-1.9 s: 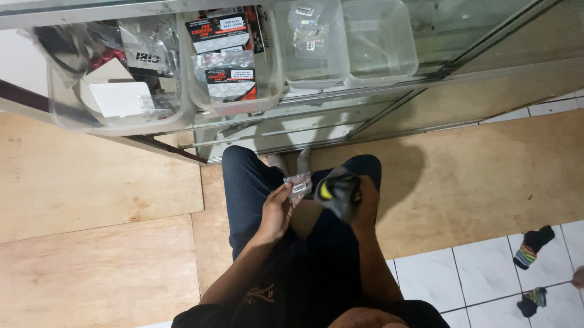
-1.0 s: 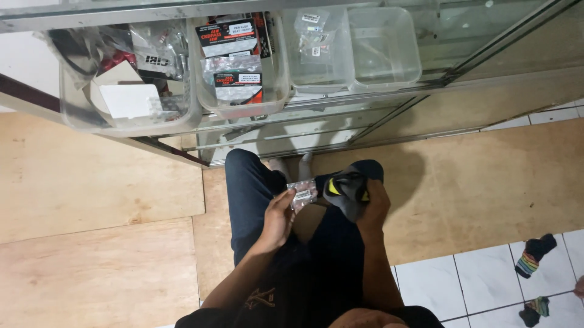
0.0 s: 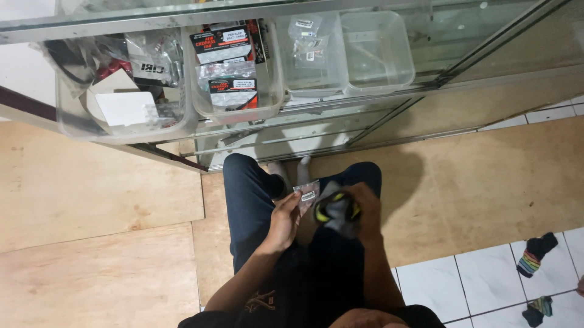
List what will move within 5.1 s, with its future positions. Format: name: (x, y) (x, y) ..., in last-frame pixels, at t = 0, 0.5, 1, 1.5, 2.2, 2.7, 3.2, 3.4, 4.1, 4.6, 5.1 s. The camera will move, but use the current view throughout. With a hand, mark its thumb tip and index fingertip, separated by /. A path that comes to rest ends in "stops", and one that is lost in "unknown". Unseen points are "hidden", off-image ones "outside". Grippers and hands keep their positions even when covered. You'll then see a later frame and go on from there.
grey, black and yellow sock: (337, 210) (329, 208) (318, 210) (337, 174) (329, 170) (331, 169) (329, 166) (325, 166) (327, 165) (329, 166) (332, 186)
small clear packet with white label: (308, 195) (306, 194) (303, 188) (313, 198) (308, 117) (303, 31) stops
clear packet of shiny metal parts: hidden hidden hidden hidden hidden hidden hidden hidden hidden (117, 67) (259, 179)
left hand: (297, 193)/(311, 188) (298, 199)/(309, 195) (296, 194)/(308, 190) (303, 196)/(314, 195) (318, 41)/(320, 33) (316, 64)/(314, 47) (155, 51)/(155, 50) (154, 64)/(147, 60) (136, 47)/(137, 44) (111, 61)/(105, 46) (256, 174)/(254, 160)
right hand: (349, 199)/(344, 190) (342, 196)/(335, 190) (325, 199)/(326, 190) (332, 177)/(340, 168) (334, 172)/(333, 164) (334, 174)/(336, 166) (332, 174)/(333, 165) (329, 173)/(330, 166) (330, 173)/(330, 167) (331, 171)/(331, 167) (340, 178)/(333, 173)

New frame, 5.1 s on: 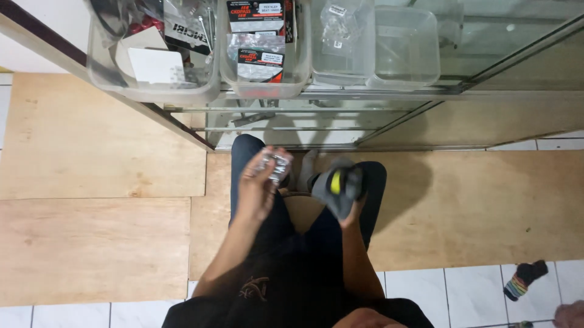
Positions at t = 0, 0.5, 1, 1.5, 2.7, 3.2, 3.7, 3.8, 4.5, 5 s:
grey, black and yellow sock: (339, 187) (353, 187) (343, 194) (344, 196) (337, 193) (343, 188) (348, 190) (349, 196) (328, 216) (336, 213)
clear packet of shiny metal parts: (273, 167) (302, 168) (315, 174) (316, 180) (313, 181) (315, 185) (315, 187) (315, 186) (321, 183) (319, 188)
left hand: (271, 161)/(271, 148) (298, 167)/(304, 150) (304, 168)/(315, 155) (304, 174)/(315, 161) (307, 181)/(316, 170) (307, 180)/(318, 169) (305, 180)/(317, 168) (303, 178)/(315, 167) (311, 182)/(324, 172) (311, 183)/(322, 171)
right hand: (349, 180)/(343, 175) (354, 180)/(361, 177) (349, 180)/(355, 174) (359, 179)/(358, 172) (353, 187)/(350, 181) (352, 185)/(359, 177) (362, 182)/(362, 179) (356, 188)/(356, 181) (342, 201)/(337, 193) (352, 199)/(344, 195)

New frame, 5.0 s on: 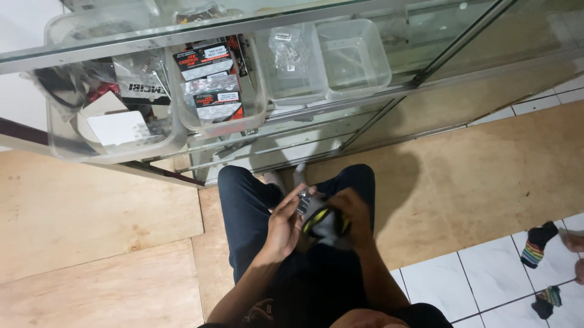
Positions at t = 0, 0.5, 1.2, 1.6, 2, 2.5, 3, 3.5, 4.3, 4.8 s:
grey, black and yellow sock: (326, 222) (323, 220) (325, 203) (315, 219) (317, 224) (320, 225) (315, 226) (313, 228) (333, 201) (332, 200)
right hand: (338, 206)/(331, 203) (337, 204)/(331, 201) (341, 191)/(336, 192) (331, 199)/(324, 200) (330, 204)/(325, 201) (333, 205)/(326, 202) (330, 207)/(324, 201) (326, 211)/(320, 203) (344, 196)/(344, 184) (345, 191)/(344, 188)

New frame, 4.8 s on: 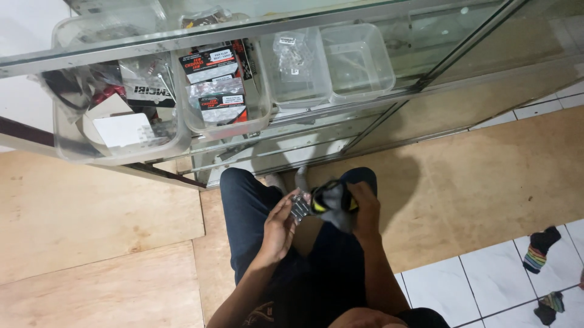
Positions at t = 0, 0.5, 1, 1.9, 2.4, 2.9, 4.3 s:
grey, black and yellow sock: (333, 203) (334, 205) (331, 200) (316, 227) (313, 225) (323, 205) (329, 205)
right hand: (347, 194)/(345, 191) (343, 199)/(342, 185) (339, 198)/(346, 188) (324, 214)/(320, 212) (318, 222)/(318, 210) (331, 203)/(334, 192) (336, 200)/(339, 191)

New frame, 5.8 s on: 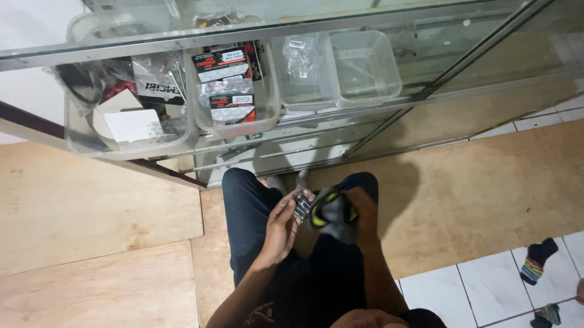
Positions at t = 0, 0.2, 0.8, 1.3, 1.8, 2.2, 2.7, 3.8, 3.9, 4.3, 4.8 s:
grey, black and yellow sock: (334, 214) (320, 223) (330, 206) (357, 207) (338, 218) (334, 223) (335, 202) (317, 226) (324, 214) (321, 217) (325, 208)
clear packet of shiny metal parts: (302, 206) (301, 201) (296, 204) (319, 224) (306, 215) (302, 208) (300, 203) (297, 203) (298, 205) (302, 200) (299, 209)
left hand: (292, 201)/(302, 190) (294, 204)/(303, 194) (293, 205)/(297, 191) (314, 230)/(324, 200) (304, 211)/(313, 201) (302, 208)/(304, 196) (298, 202)/(302, 190) (298, 205)/(304, 194) stops
right hand: (345, 201)/(342, 193) (335, 204)/(327, 202) (330, 206)/(322, 197) (338, 213)/(336, 197) (350, 217)/(328, 206) (336, 214)/(334, 199) (339, 199)/(346, 186) (323, 217)/(327, 200) (327, 211)/(330, 196) (335, 202)/(330, 197) (333, 203)/(337, 192)

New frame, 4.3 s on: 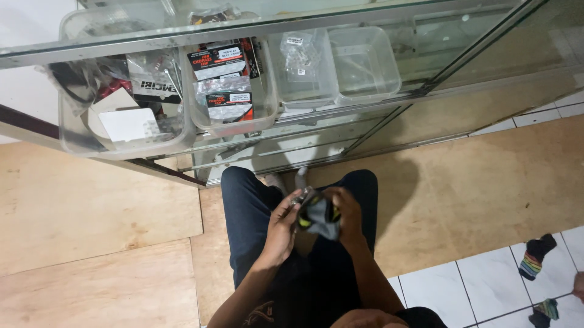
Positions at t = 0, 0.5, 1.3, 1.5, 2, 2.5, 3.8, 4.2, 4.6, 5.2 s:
clear packet of shiny metal parts: (300, 199) (297, 208) (298, 198) (299, 203) (289, 197) (291, 199) (293, 201) (296, 198) (296, 202) (295, 192)
left hand: (298, 206)/(302, 192) (296, 205)/(301, 193) (291, 202)/(299, 191) (288, 200)/(298, 190) (288, 203)/(293, 189) (282, 199)/(290, 189) (288, 204)/(295, 191) (290, 202)/(298, 193) (290, 197)/(298, 188) (288, 193)/(295, 183)
right hand: (333, 200)/(328, 195) (332, 201)/(336, 190) (320, 221)/(324, 205) (338, 203)/(332, 200) (315, 233)/(318, 214) (318, 228)/(319, 220) (314, 239)/(319, 220) (313, 243)/(319, 221) (319, 227)/(333, 213) (316, 236)/(321, 224)

